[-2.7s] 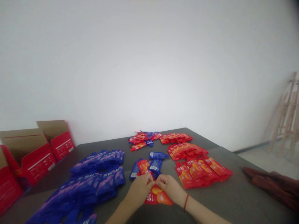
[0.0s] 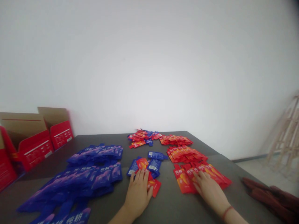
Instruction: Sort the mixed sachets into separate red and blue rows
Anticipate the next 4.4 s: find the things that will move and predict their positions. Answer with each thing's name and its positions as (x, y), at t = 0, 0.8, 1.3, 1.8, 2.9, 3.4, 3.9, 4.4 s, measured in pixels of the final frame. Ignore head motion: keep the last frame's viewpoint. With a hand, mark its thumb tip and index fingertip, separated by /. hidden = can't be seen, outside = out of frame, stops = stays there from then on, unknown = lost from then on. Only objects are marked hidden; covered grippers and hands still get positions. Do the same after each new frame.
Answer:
red sachet: (143, 165) (141, 170) (144, 178) (154, 179) (201, 175) hidden hidden hidden
red sachet: (154, 187) (154, 187) (154, 187) (154, 187) (154, 187) (154, 187) (145, 182) (158, 194)
left hand: (150, 186)/(149, 173) (140, 186)/(139, 166) (143, 170)/(145, 175) (153, 171)/(155, 174) (206, 193)/(193, 174) (175, 187)/(176, 178) (139, 194)/(145, 179) (148, 190)/(152, 191)
right hand: (197, 182)/(193, 179) (146, 175)/(143, 170) (148, 182)/(144, 182) (157, 193)/(154, 202) (208, 171)/(200, 172) (186, 179)/(179, 177) (155, 191)/(148, 185) (163, 196)/(154, 188)

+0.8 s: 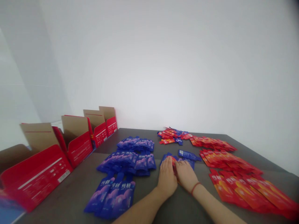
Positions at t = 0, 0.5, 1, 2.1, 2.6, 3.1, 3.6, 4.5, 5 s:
red sachet: (173, 163) (178, 170) (191, 173) (250, 187) hidden hidden hidden hidden hidden
red sachet: (197, 170) (197, 170) (197, 170) (197, 170) (197, 170) (186, 170) (205, 179) (234, 177) hidden
left hand: (172, 178)/(171, 160) (177, 163)/(178, 168) (189, 166)/(189, 169) (259, 211)/(237, 183) (212, 189)/(213, 181) (171, 184)/(177, 173) (181, 182)/(185, 185) (172, 177)/(170, 162) (164, 171)/(166, 170)
right hand: (178, 169)/(174, 165) (181, 176)/(176, 175) (194, 187)/(189, 194) (263, 185)/(248, 183) (227, 186)/(217, 181) (188, 186)/(180, 179) (198, 193)/(188, 182) (236, 194)/(224, 185) (171, 166)/(168, 160)

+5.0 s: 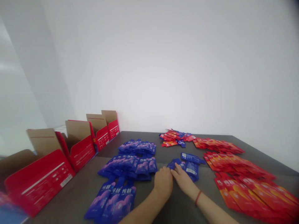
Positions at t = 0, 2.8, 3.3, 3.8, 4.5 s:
blue sachet: hidden (114, 191) (116, 187) (127, 184) (127, 184)
blue sachet: (180, 166) (180, 166) (180, 166) (180, 166) (187, 191)
blue sachet: (192, 169) (192, 169) (192, 169) (191, 169) (192, 176)
left hand: (166, 175)/(168, 174) (93, 192)/(95, 183) (99, 193)/(104, 185) unknown
right hand: (173, 170)/(170, 163) (106, 203)/(112, 194) (105, 203)/(106, 193) (179, 181)/(180, 168) (194, 201)/(183, 185)

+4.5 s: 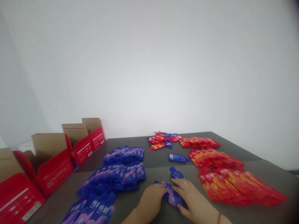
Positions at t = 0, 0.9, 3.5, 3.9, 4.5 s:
blue sachet: (171, 195) (171, 197) hidden (111, 214) (111, 214)
blue sachet: (178, 177) (183, 179) (175, 186) (169, 208) (172, 212)
left hand: (161, 196)/(170, 192) (163, 184)/(161, 193) unknown
right hand: (182, 202)/(171, 188) (172, 192)/(168, 194) (179, 192)/(172, 189) (171, 200)/(169, 204) outside/(175, 212)

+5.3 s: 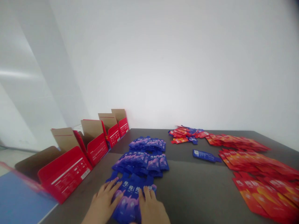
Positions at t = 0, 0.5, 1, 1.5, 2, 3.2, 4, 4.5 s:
blue sachet: (131, 198) (127, 190) hidden hidden hidden hidden hidden hidden
row of blue sachets: (141, 163) (141, 163) (141, 163) (141, 163) (141, 163) (138, 161) (139, 157) (138, 157)
left hand: (120, 193)/(122, 183) (121, 176)/(122, 168) unknown
right hand: (137, 220)/(140, 190) (146, 188)/(145, 179) (162, 146)/(167, 142) (152, 156)/(154, 141) (152, 151)/(153, 139) (146, 166)/(137, 161) (147, 169)/(138, 153) (147, 169)/(138, 154)

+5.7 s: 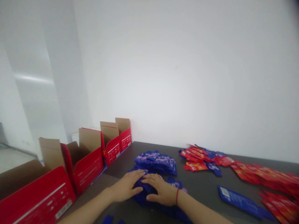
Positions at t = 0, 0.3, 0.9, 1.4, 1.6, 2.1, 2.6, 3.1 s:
row of blue sachets: (147, 190) (148, 189) (154, 190) (151, 187) (151, 187) (151, 188) (153, 188) (153, 188)
left hand: (140, 189)/(144, 174) (139, 199)/(145, 186) (151, 199)/(157, 181) (151, 194)/(157, 183) (153, 191)/(155, 181) (149, 191)/(152, 182) (156, 201)/(157, 188) (158, 193)/(160, 188)
right hand: (147, 204)/(142, 183) (146, 208)/(141, 189) outside/(180, 192) (166, 214)/(166, 191) (164, 201)/(164, 189) (160, 192)/(157, 191) (173, 209)/(164, 199) (171, 196)/(171, 185)

